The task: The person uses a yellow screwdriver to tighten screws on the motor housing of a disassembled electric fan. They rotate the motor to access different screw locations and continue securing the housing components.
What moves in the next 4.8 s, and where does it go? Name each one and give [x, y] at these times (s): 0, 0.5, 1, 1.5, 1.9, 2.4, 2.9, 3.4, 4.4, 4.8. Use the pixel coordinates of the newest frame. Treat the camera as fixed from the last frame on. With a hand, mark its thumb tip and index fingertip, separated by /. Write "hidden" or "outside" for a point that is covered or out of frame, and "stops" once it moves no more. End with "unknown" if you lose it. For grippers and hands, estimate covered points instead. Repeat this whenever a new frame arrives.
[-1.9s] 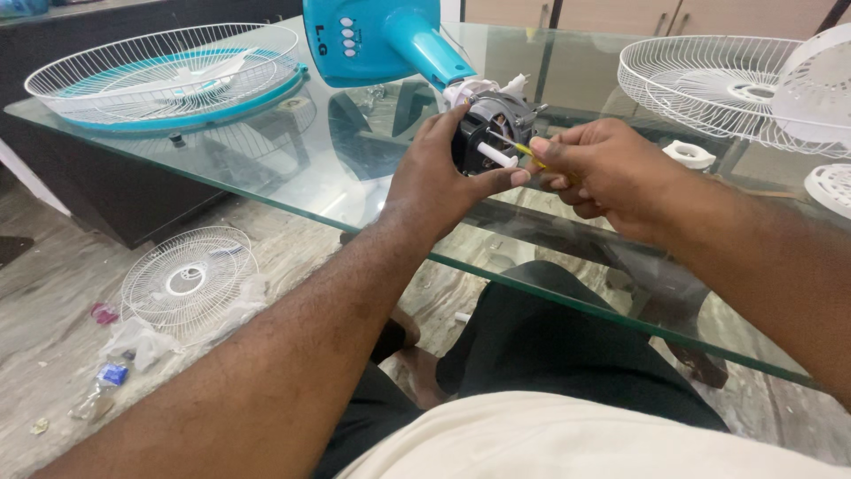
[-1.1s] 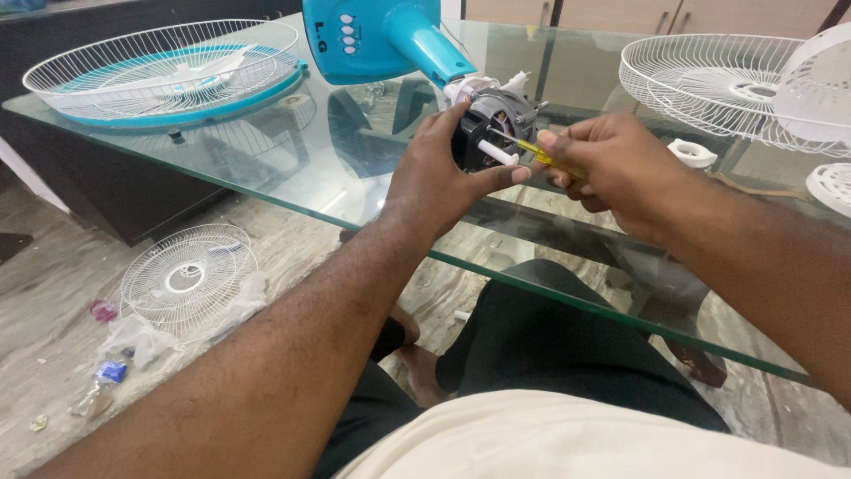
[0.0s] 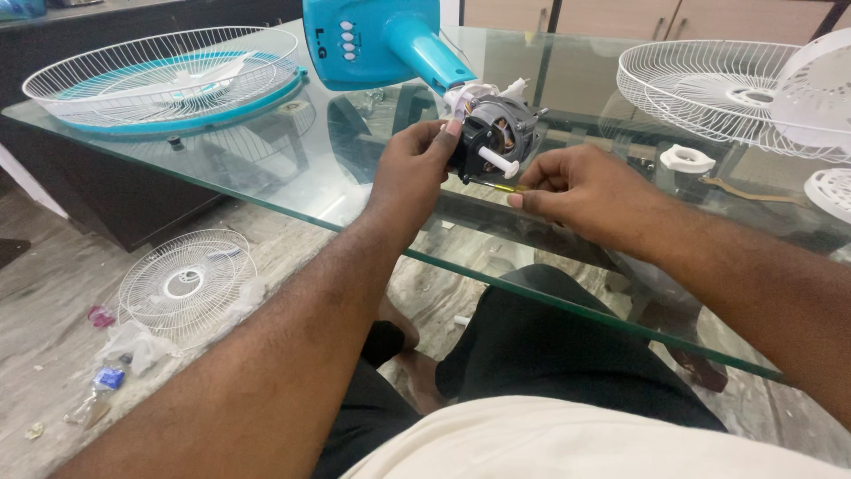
right hand: [510, 204]/[527, 208] [507, 197]/[520, 209] [511, 195]/[519, 200] [504, 187]/[524, 217] [501, 204]/[522, 194] [504, 208]/[526, 192] [502, 208]/[525, 198] [507, 180]/[523, 221] [506, 205]/[529, 196] [501, 214]/[528, 198]

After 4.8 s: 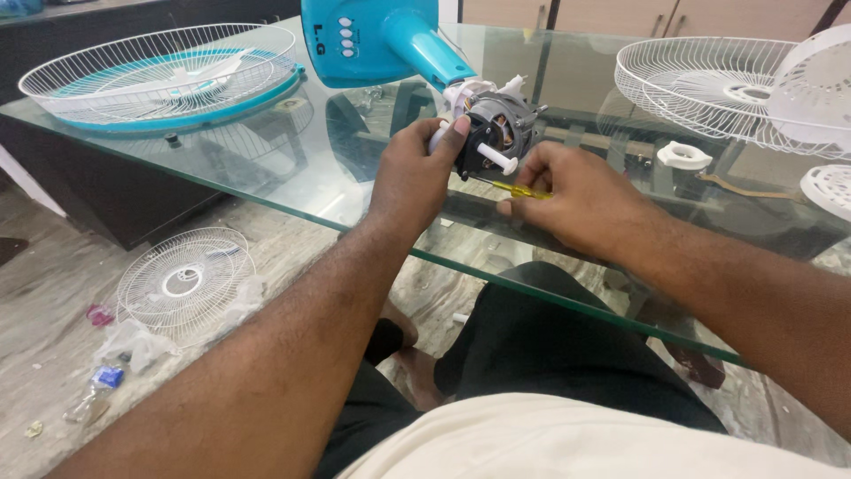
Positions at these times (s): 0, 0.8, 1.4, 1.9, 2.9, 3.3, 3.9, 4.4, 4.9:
yellow screwdriver: [516, 190] [517, 188] [513, 190] [525, 192] [530, 151] [530, 148] [530, 148] [523, 149] [522, 152]
left hand: [464, 121]/[451, 130] [500, 145]/[445, 122] [462, 111]/[452, 126] [515, 149]/[444, 100] [532, 175]/[459, 105] [531, 176]/[457, 108] stops
right hand: [500, 212]/[527, 196] [504, 202]/[528, 190] [502, 204]/[526, 198] [515, 208]/[538, 202] [530, 174]/[546, 160] [531, 168]/[545, 155] [529, 171]/[553, 155] [534, 155]/[550, 167] [531, 148]/[537, 176]

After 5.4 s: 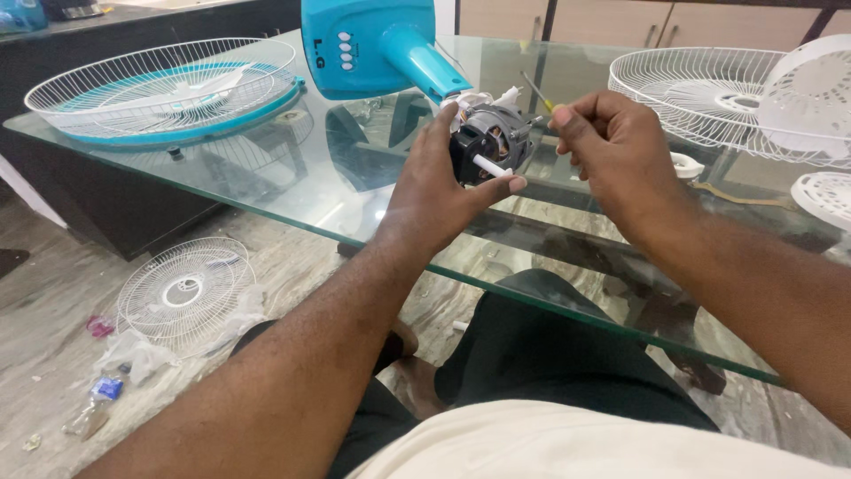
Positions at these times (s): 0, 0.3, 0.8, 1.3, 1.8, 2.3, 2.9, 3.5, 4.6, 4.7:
turquoise fan body with exposed motor: [424, 68] [422, 66] [422, 65] [423, 66] [423, 68] [419, 71] [405, 74] [375, 79] [345, 80] [343, 81]
yellow screwdriver: [548, 104] [559, 143] [580, 171] hidden hidden hidden hidden hidden [623, 170] [623, 170]
left hand: [524, 188]/[447, 102] [469, 137]/[433, 125] [446, 137]/[433, 137] [448, 134]/[451, 147] [471, 148]/[460, 158] [478, 162]/[468, 156] [481, 166]/[468, 157] [492, 175]/[472, 157] [533, 157]/[505, 82] [532, 154]/[503, 82]
right hand: [559, 116]/[560, 133] [562, 157]/[579, 154] [586, 182]/[599, 172] [527, 158]/[539, 126] [506, 179]/[540, 111] [527, 169]/[541, 117] [516, 191]/[542, 112] [543, 174]/[541, 112] [583, 104]/[570, 72] [611, 67]/[607, 66]

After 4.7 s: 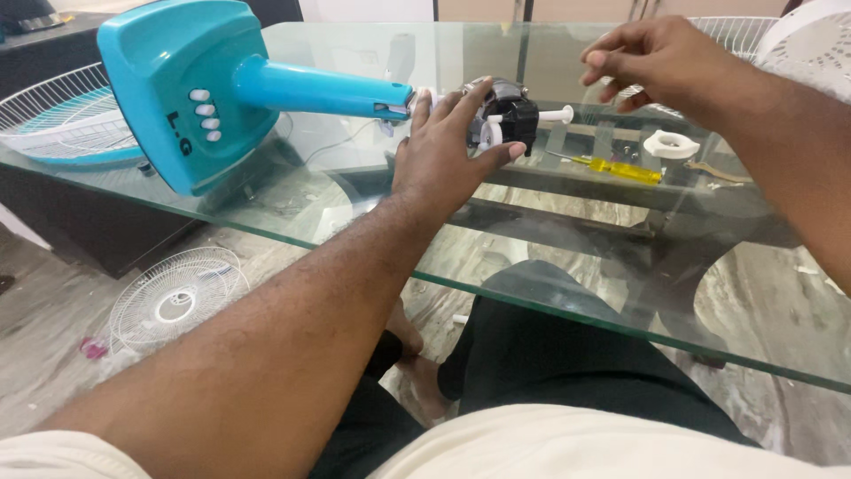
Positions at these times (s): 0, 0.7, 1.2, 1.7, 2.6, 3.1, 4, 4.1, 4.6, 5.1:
small metal screw: hidden hidden hidden hidden [548, 98] [513, 99] [511, 100] [511, 100] hidden hidden
left hand: [519, 155]/[485, 83] [513, 157]/[465, 83] [507, 151]/[459, 86] [505, 152]/[458, 89] [520, 152]/[494, 82] [518, 149]/[504, 96] [514, 149]/[500, 101] [514, 150]/[498, 104] [514, 148]/[503, 103] [513, 150]/[496, 96]
right hand: [593, 63]/[589, 62] [656, 112]/[661, 105] [634, 151]/[629, 143] [641, 162]/[645, 151] [560, 101]/[564, 92] [527, 102]/[528, 92] [519, 102]/[521, 75] [523, 101]/[526, 73] [585, 89]/[599, 78] [616, 189]/[638, 175]

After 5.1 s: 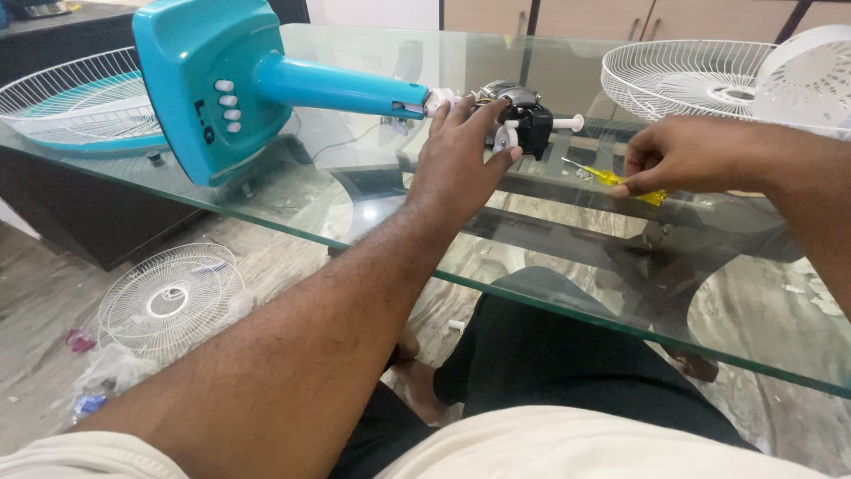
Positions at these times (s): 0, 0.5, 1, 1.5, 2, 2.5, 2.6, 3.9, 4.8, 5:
yellow screwdriver: [617, 182] [558, 141] [551, 143] [546, 145] [543, 151] [544, 151] [543, 152] [535, 161] stops
left hand: [516, 154]/[501, 101] [511, 137]/[507, 117] [510, 142]/[508, 115] [517, 129]/[504, 134] [534, 126]/[546, 152] [532, 117]/[551, 146] [528, 127]/[552, 145] [529, 127]/[539, 154] stops
right hand: [614, 196]/[636, 184] [568, 139]/[569, 157] [563, 136]/[564, 156] [549, 139]/[557, 157] [562, 137]/[548, 167] [549, 141]/[547, 164] [559, 146]/[549, 164] [538, 143]/[535, 171] [548, 143]/[534, 167] [547, 146]/[535, 171]

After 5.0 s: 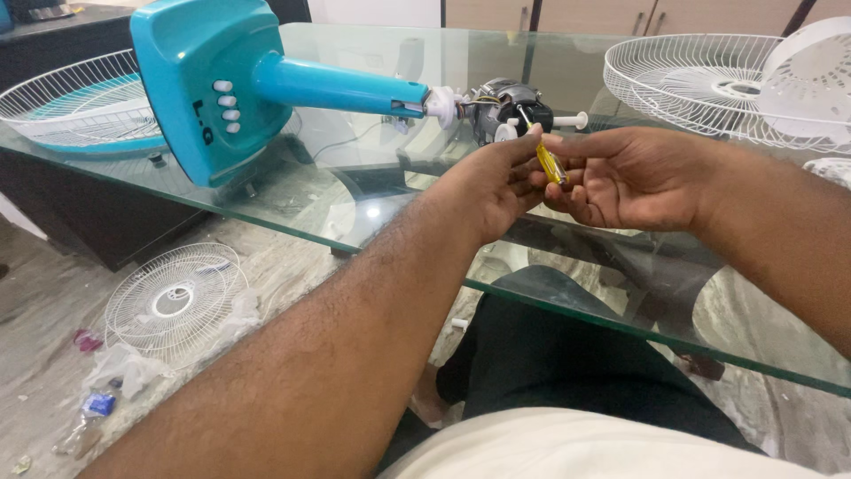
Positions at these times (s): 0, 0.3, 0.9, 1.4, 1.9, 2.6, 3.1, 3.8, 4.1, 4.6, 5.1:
yellow screwdriver: [544, 153] [548, 148] [547, 149] [552, 144] [550, 141] [554, 143] [557, 149] [558, 132] [547, 126] [564, 115] [553, 103]
left hand: [534, 125]/[547, 154] [534, 123]/[550, 151] [539, 126]/[553, 152] [537, 129]/[552, 150] [534, 121]/[548, 146] [540, 114]/[554, 138] [540, 112]/[553, 148] [545, 119]/[561, 142] [530, 112]/[519, 138] [533, 152]/[524, 77] [531, 162]/[527, 77]
right hand: [556, 139]/[543, 166] [564, 139]/[547, 159] [565, 144]/[554, 164] [570, 133]/[550, 155] [568, 132]/[549, 154] [562, 124]/[549, 158] [554, 127]/[546, 158] [562, 140]/[568, 138] [562, 138]/[575, 128] [570, 122]/[586, 103] [563, 104]/[579, 104]

